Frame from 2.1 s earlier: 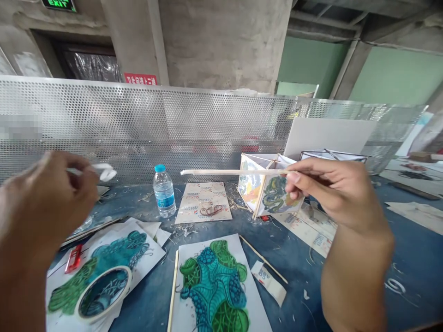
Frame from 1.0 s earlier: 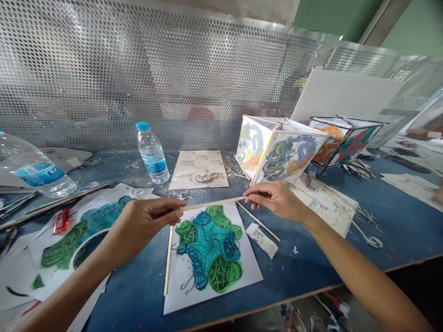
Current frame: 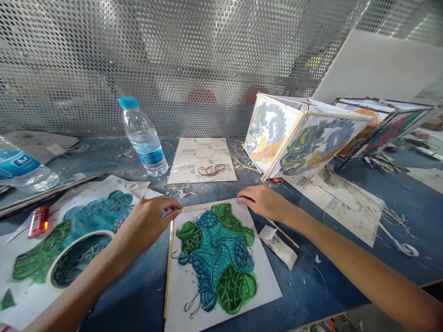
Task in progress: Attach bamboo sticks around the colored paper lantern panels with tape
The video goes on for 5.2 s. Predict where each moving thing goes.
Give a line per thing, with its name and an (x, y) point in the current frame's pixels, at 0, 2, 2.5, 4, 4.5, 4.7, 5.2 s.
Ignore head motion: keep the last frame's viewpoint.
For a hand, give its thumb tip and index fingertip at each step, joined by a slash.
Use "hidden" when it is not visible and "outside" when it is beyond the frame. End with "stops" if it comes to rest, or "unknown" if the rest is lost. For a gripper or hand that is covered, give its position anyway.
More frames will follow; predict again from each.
pale bamboo stick: (208, 204) (208, 209) (206, 208) (191, 213) stops
pale bamboo stick: hidden (183, 190) (183, 190) (187, 187) (179, 193) (188, 203) (195, 223)
left hand: (181, 208)/(182, 211) (182, 222)/(183, 219) (208, 234)/(207, 208) (181, 198)/(183, 189) (158, 184)/(164, 192) (157, 183)/(164, 192) (165, 186)/(171, 197)
right hand: (239, 198)/(236, 201) (235, 202)/(233, 198) (215, 226)/(211, 214) (195, 186)/(197, 188) (194, 199)/(198, 204) (194, 202)/(199, 210) (199, 217)/(206, 223)

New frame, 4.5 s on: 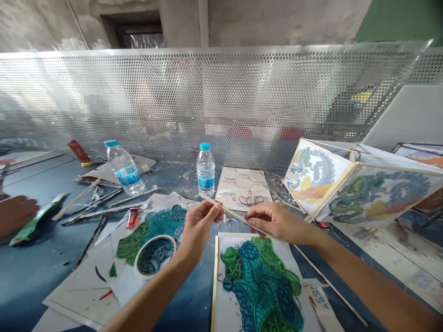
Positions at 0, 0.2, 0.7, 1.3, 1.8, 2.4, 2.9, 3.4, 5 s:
pale bamboo stick: (235, 215) (242, 225) (248, 245) (238, 230) (241, 260) (258, 202) (252, 195) (247, 204) (254, 211)
left hand: (221, 204)/(222, 211) (221, 203)/(222, 211) (227, 207)/(228, 217) (222, 209)/(224, 213) (227, 214)/(235, 216) (247, 233)/(244, 255) (240, 230)/(237, 250) (241, 231)/(246, 240) (249, 235)/(251, 237)
right hand: (246, 223)/(247, 229) (247, 226)/(250, 235) (251, 241)/(257, 248) (247, 239)/(252, 244) (247, 255)/(257, 266) (252, 216)/(261, 232) (250, 223)/(260, 241) (264, 215)/(254, 210) outside/(438, 216)

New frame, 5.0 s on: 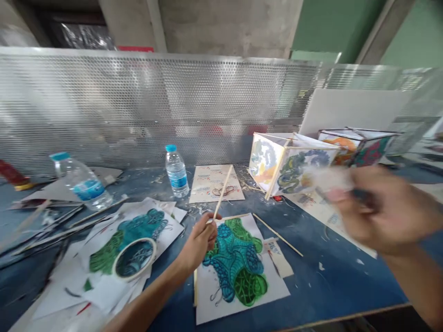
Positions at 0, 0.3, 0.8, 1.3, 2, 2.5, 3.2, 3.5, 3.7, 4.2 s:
pale bamboo stick: (221, 198) (219, 189) (251, 208) (261, 190) (250, 185) (250, 186) (268, 188) (271, 166) (308, 135) (325, 203)
white tape backing strip: (327, 181) (37, 214) outside hidden hidden hidden hidden hidden hidden hidden
left hand: (218, 218)/(221, 220) (217, 218)/(219, 217) (227, 219)/(235, 224) (216, 201)/(230, 194) (211, 191)/(213, 199) (215, 196)/(219, 194) (220, 197)/(219, 199) (218, 192)/(221, 167) (218, 197)/(221, 178) (235, 219)/(231, 214)
right hand: (316, 179)/(311, 173) (109, 216)/(101, 204) (259, 182)/(253, 179) unknown

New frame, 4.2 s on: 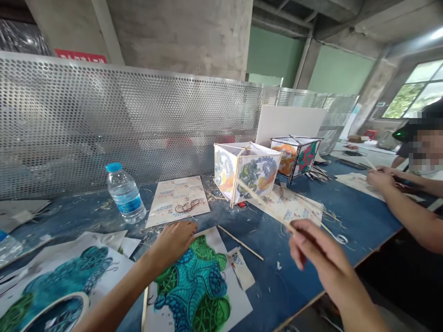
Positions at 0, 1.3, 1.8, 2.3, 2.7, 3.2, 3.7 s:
paper panel with blue-green painting: (194, 284) (181, 271) (192, 237) (194, 253) (206, 254) (218, 242) (287, 277)
pale bamboo stick: (201, 232) (191, 217) (182, 194) (174, 213) (192, 206) (219, 197) (258, 187)
pale bamboo stick: (271, 209) (214, 177) (253, 155) (227, 159) (244, 160) (261, 164) (280, 150)
left hand: (199, 239)/(196, 233) (193, 218)/(199, 213) (143, 233)/(141, 210) (140, 231)/(152, 218) (151, 223)/(160, 217) (164, 243)/(185, 234) (183, 280)/(188, 278)
right hand: (295, 237)/(290, 237) (204, 214)/(223, 209) (226, 197)/(240, 198) (217, 203)/(233, 196) (229, 198)/(244, 197) (251, 190)/(258, 189) (269, 181)/(269, 183)

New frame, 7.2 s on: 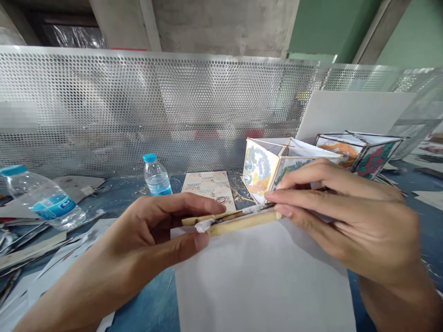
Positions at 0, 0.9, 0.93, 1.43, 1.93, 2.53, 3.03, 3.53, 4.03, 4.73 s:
paper panel with blue-green painting: (263, 281) (271, 291) (271, 291) (274, 292) (271, 287) (264, 288) (248, 284) (241, 271) (243, 268) (237, 268)
pale bamboo stick: (239, 224) (240, 233) (240, 233) (246, 231) (241, 229) (237, 230) (240, 228) (247, 214) (249, 222) (242, 231)
dark bamboo stick: (253, 211) (269, 223) (269, 223) hidden (258, 218) (255, 220) (252, 223) (258, 208) (264, 220) (254, 239)
left hand: (214, 232)/(218, 213) (218, 246)/(221, 221) (218, 246)/(221, 222) (215, 242)/(222, 220) (216, 238)/(220, 218) (212, 240)/(214, 217) (213, 231)/(217, 223) (184, 212)/(192, 206) (184, 215)/(202, 220) (216, 231)/(225, 231)
right hand: (284, 204)/(270, 200) (291, 210)/(280, 214) (290, 210)/(279, 213) (302, 211)/(296, 215) (285, 211)/(279, 211) (282, 212)/(276, 214) (283, 221)/(275, 215) (308, 211)/(305, 217) (301, 224)/(309, 228) (275, 233)/(265, 223)

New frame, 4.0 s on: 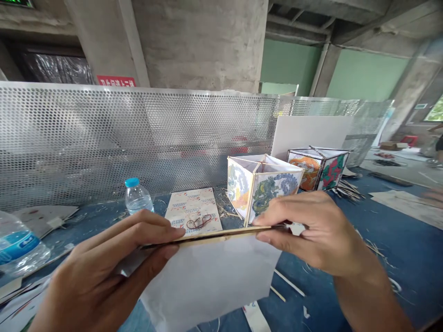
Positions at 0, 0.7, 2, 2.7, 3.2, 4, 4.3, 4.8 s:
paper panel with blue-green painting: (211, 279) (206, 281) (210, 272) (205, 278) (206, 269) (219, 266) (225, 266) (228, 215)
pale bamboo stick: (218, 238) (212, 247) (208, 250) (205, 241) (200, 223) (214, 220) (218, 219) (240, 169)
dark bamboo stick: (221, 234) (214, 246) (208, 249) (206, 239) (202, 219) (216, 214) (220, 213) (244, 167)
left hand: (163, 238)/(178, 241) (190, 250)/(196, 248) (199, 253)/(202, 253) (176, 251)/(190, 242) (173, 226)/(184, 220) (158, 224)/(166, 223) (163, 229)/(170, 229) (148, 212)/(147, 215)
right hand: (257, 235)/(264, 237) (240, 245)/(233, 237) (228, 245)/(220, 247) (234, 238)/(231, 238) (227, 215)/(223, 214) (258, 204)/(251, 205) (260, 203)/(253, 205) (274, 179)/(266, 171)

